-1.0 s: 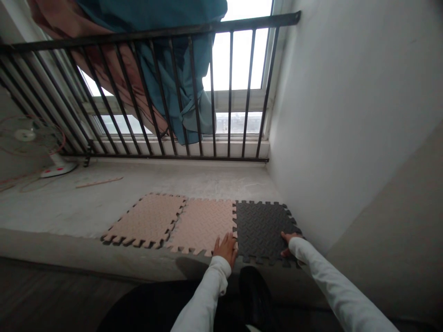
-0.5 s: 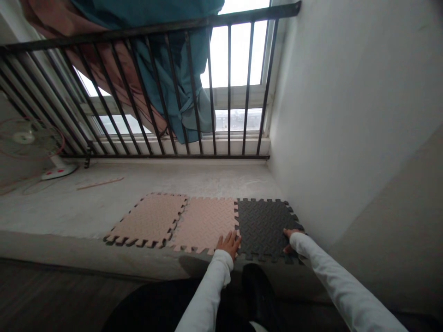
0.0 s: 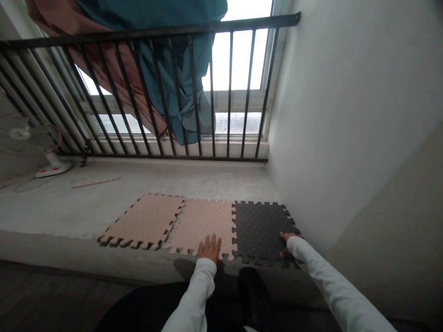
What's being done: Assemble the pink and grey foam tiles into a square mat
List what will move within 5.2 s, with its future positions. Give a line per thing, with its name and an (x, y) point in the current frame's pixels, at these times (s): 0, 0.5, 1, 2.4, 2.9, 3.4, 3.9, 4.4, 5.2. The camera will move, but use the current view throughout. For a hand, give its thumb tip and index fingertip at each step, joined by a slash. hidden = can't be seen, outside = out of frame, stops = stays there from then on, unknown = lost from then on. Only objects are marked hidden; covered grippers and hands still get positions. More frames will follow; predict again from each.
pink foam tile: (145, 219) (145, 219) (145, 219) (144, 219) (150, 218) (262, 222) (262, 218) (259, 200) (254, 187)
grey foam tile: (265, 231) (266, 230) (276, 242) stops
left hand: (214, 250)/(221, 239) (212, 251)/(223, 241) (222, 259)/(225, 241) (161, 235)/(165, 234) (178, 217)/(176, 215) (237, 244)/(232, 225) (208, 225)/(205, 216) (210, 227)/(206, 218) (210, 228)/(206, 218)
right hand: (286, 258)/(281, 234) (286, 257)/(281, 233) (252, 227)/(257, 215) unknown

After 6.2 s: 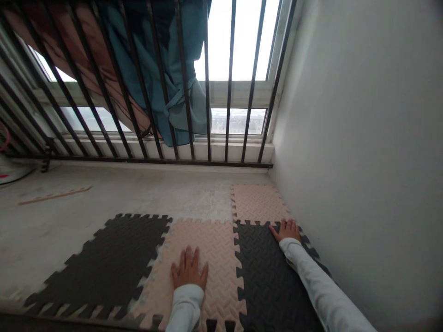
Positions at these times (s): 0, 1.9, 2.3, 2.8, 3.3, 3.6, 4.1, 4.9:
grey foam tile: (111, 261) (111, 261) (114, 259) (113, 249) (185, 213) (203, 204) stops
right hand: (270, 228)/(284, 220) (238, 308)/(233, 278) (229, 236)/(233, 223) (242, 232)/(244, 220) (262, 232)/(265, 222) stops

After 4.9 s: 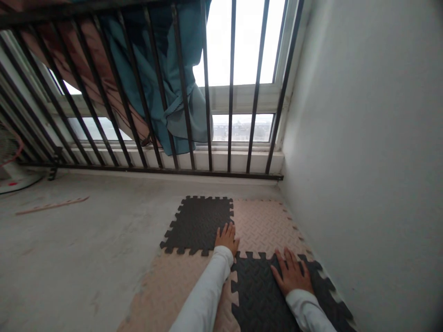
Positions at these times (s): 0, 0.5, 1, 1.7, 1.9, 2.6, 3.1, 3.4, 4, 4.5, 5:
pink foam tile: (183, 295) (183, 295) (183, 295) (183, 295) (183, 295) (183, 317) (182, 312) (179, 315) (179, 327) (179, 329) (184, 322)
grey foam tile: (284, 295) (284, 295) (284, 295) (284, 295) (284, 295) outside outside outside outside stops
left hand: (238, 235)/(236, 225) (240, 210)/(236, 204) (239, 218)/(233, 208) (187, 247)/(178, 236) (178, 259)/(171, 247) outside outside outside outside outside outside
right hand: (271, 265)/(276, 250) (271, 267)/(276, 251) (273, 268)/(277, 252) (274, 265)/(277, 249) (274, 265)/(277, 248) outside unknown

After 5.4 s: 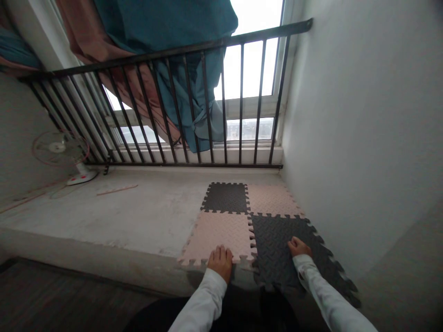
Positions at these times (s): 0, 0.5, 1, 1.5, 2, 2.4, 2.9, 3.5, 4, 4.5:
grey foam tile: (226, 197) (226, 197) (226, 197) hidden hidden hidden (226, 199) (196, 172) (182, 221) (182, 221)
pink foam tile: (219, 237) (143, 200) (195, 198) (225, 196) (226, 197) (226, 196) (226, 189) (196, 169) (174, 218) (174, 218)
left hand: (229, 259)/(230, 251) (144, 206)/(144, 210) unknown

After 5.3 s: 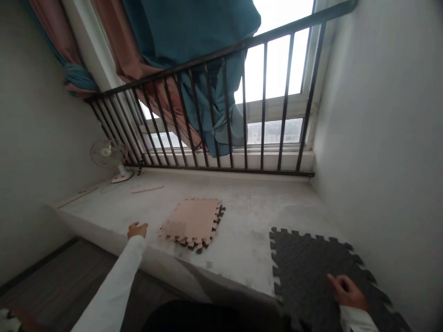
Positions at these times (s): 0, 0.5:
left hand: (150, 222)/(145, 216) (164, 269)/(167, 259)

